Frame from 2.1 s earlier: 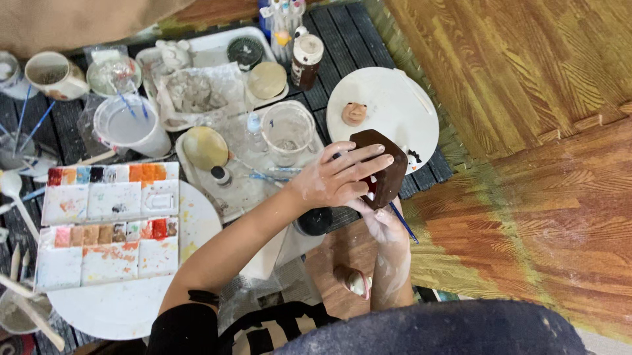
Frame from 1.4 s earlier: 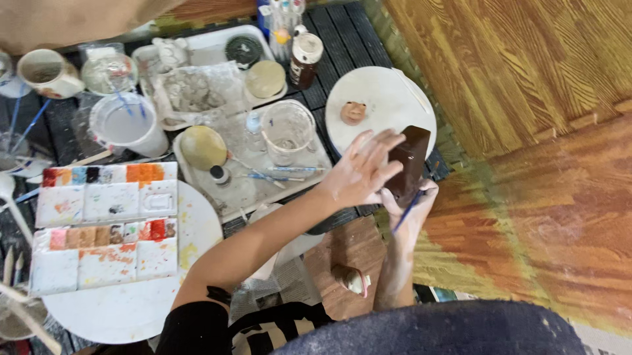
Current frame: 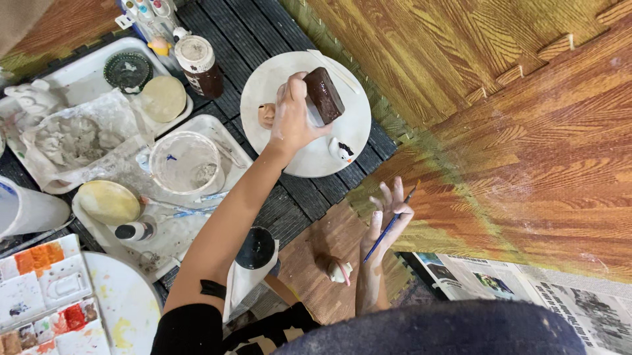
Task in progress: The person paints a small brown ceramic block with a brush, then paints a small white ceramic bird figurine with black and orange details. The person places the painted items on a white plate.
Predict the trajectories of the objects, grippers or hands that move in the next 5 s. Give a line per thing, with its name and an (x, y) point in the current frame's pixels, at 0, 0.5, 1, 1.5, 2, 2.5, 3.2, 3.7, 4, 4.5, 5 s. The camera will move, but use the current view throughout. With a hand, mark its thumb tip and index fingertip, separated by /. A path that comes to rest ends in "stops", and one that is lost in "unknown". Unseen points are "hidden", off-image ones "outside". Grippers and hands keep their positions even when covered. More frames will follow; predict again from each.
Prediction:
white ceramic bird figurine: (342, 150) (342, 150) (342, 150) (342, 150) (342, 150) (342, 150) (360, 167) outside outside outside outside
dark blue paintbrush with orange bristles: (392, 221) (384, 215) (374, 194) (400, 216) (354, 244) (381, 229) (387, 169) (259, 315) (183, 354) (217, 284) (138, 266)
left hand: (330, 123)/(306, 77) (317, 130)/(289, 80) (308, 144)/(290, 73) (293, 165)/(291, 161) (133, 347)/(130, 341) outside (243, 335)/(227, 324) outside/(203, 337) outside outside outside
right hand: (380, 209)/(394, 204) (369, 202)/(383, 199) (360, 178)/(373, 177) (406, 207)/(401, 199) (351, 239)/(351, 230) (365, 206)/(382, 199) (348, 154)/(388, 150) outside/(243, 310) outside (210, 283)/(192, 274) (122, 268)/(128, 262)

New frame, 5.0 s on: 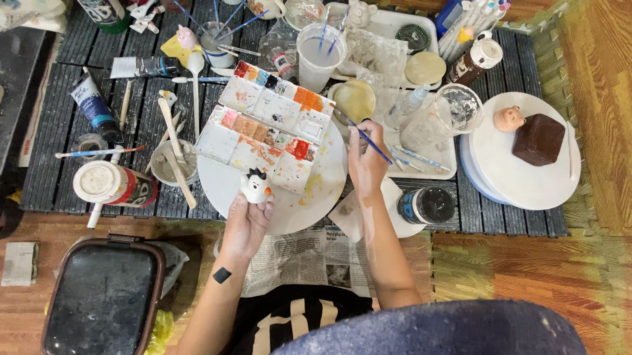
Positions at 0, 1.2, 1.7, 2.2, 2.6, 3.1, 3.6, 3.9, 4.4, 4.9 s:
white ceramic bird figurine: (256, 186) (255, 187) (249, 189) (246, 191) (252, 194) (241, 189) (239, 188) (235, 187) (228, 185) (227, 188)
dark blue paintbrush with orange bristles: (362, 135) (358, 131) (353, 162) (333, 172) (329, 151) (336, 156) (335, 161) (333, 166) (332, 178) (339, 180)
left hand: (241, 192)/(256, 180) (236, 191)/(260, 184) (229, 192)/(256, 185) (226, 194)/(254, 191) (231, 195)/(258, 192) (222, 191)/(248, 187) (219, 188)/(244, 183) (214, 188)/(239, 182) (206, 187)/(232, 180) (204, 190)/(231, 182)
right hand: (353, 129)/(361, 127) (350, 128)/(357, 125) (350, 157)/(358, 161) (326, 170)/(332, 177) (322, 152)/(329, 154) (331, 156)/(338, 159) (334, 162)/(335, 161) (333, 172)/(330, 166) (338, 171)/(335, 161) (337, 169)/(344, 159)

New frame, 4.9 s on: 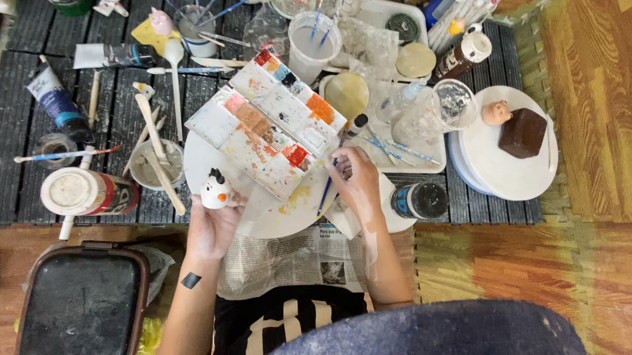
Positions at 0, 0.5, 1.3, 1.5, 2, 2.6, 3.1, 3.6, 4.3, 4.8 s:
white ceramic bird figurine: (214, 189) (217, 191) (227, 190) (223, 184) (223, 177) (226, 183) (225, 180) (208, 181) (216, 179) (219, 177)
dark blue paintbrush with orange bristles: (331, 177) (310, 165) stops
thin light blue paintbrush: (219, 14) (219, 14) (219, 14) (219, 14) (219, 10) outside outside (354, 105) (337, 107) (329, 106)
left hand: (190, 192)/(219, 183) (193, 191)/(221, 184) (206, 191)/(236, 185) (202, 187)/(232, 181) (200, 179)/(235, 178) (204, 183)/(237, 181) (206, 181)/(230, 176) (190, 185)/(217, 177) (196, 185)/(221, 174) (198, 189)/(221, 172)
right hand: (329, 166)/(336, 157) (360, 132)/(374, 115) (277, 43)/(274, 28) (247, 15)/outside outside outside outside (339, 99)/(336, 99) (330, 103)/(331, 102) (329, 104)/(329, 103)

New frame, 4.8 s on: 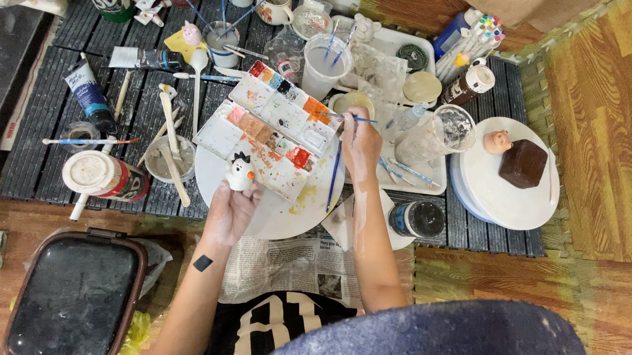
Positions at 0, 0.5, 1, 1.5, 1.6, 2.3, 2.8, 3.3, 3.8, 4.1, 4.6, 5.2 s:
white ceramic bird figurine: (240, 173) (245, 171) (252, 175) (255, 178) stops
thin light blue paintbrush: (349, 117) (377, 154) (335, 189) (332, 187) (334, 187) (333, 189) (337, 189) (329, 204) stops
left hand: (220, 181)/(242, 168) (230, 181)/(242, 164) (243, 188)/(246, 174) (247, 190)/(249, 175) (247, 190)/(249, 176) (249, 191)/(251, 176) (243, 190)/(251, 172) (237, 185)/(255, 165) (238, 186)/(255, 164) (238, 186)/(255, 164) (239, 187)/(255, 164) (236, 183)/(256, 169)
right hand: (350, 115)/(349, 114) (359, 140)/(358, 139) (342, 186)/(333, 186) (338, 184)/(330, 183) (340, 184)/(331, 183) (339, 187)/(332, 186) (346, 187)/(336, 184) (337, 202)/(328, 199) (336, 204)/(326, 199) (338, 203)/(328, 198) (337, 203)/(326, 199) (342, 207)/(332, 199)

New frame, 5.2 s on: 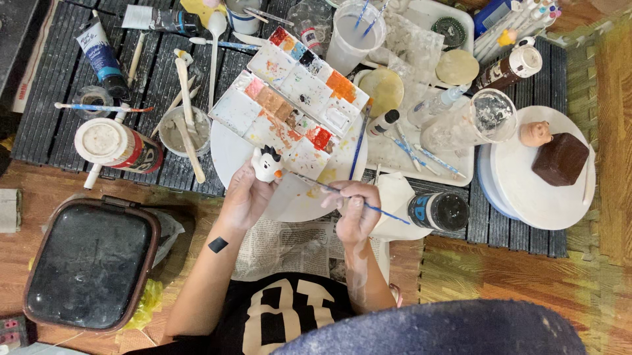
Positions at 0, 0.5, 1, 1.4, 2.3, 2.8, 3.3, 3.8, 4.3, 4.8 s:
thin light blue paintbrush: (350, 198) (341, 205) (341, 205) (342, 204) (327, 204) (334, 202) (342, 201) (336, 193) (337, 192) (341, 193)
left hand: (248, 167)/(270, 153) (248, 169)/(270, 156) (248, 169)/(269, 158) (245, 165)/(269, 156) (241, 160)/(264, 145) (242, 162)/(263, 144) (242, 161)/(260, 140) (242, 162)/(264, 143) stops
right hand: (358, 201)/(348, 191) (342, 206)/(335, 197) (344, 208)/(337, 198) (350, 207)/(340, 197) (309, 198)/(315, 191) (316, 196)/(324, 190) (328, 197)/(334, 189) (318, 190)/(325, 182) (320, 189)/(327, 180) (325, 190)/(332, 179)

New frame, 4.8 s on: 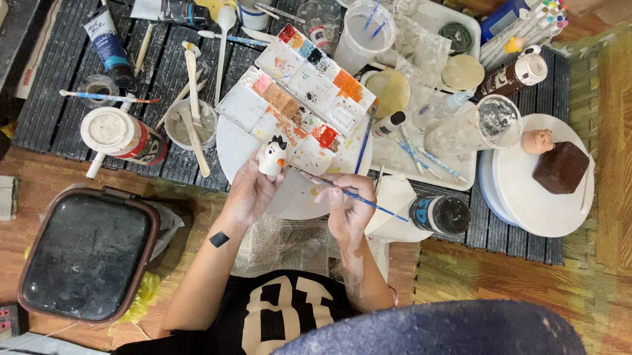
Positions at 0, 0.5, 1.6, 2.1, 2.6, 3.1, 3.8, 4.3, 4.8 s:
white ceramic bird figurine: (273, 157) (273, 157) (275, 159) (275, 158) (273, 156) (274, 156) (300, 175) (304, 175) (314, 179)
thin light blue paintbrush: (349, 193) (347, 196) (348, 194) (351, 195) (404, 188) (346, 191) (417, 217) (413, 226) (410, 222)
left hand: (249, 159)/(272, 141) (249, 160)/(272, 141) (252, 160)/(272, 141) (251, 161)/(274, 142) (254, 162)/(273, 142) (257, 164)/(272, 145) (299, 191)/(287, 162) (304, 192)/(291, 164) (315, 195)/(296, 168)
right hand: (333, 189)/(340, 179) (330, 190)/(337, 182) (332, 188)/(338, 180) (333, 191)/(336, 186) (391, 179)/(396, 175) (327, 186)/(336, 179) (417, 218)/(411, 205) (414, 218)/(408, 201) (411, 221)/(402, 204)

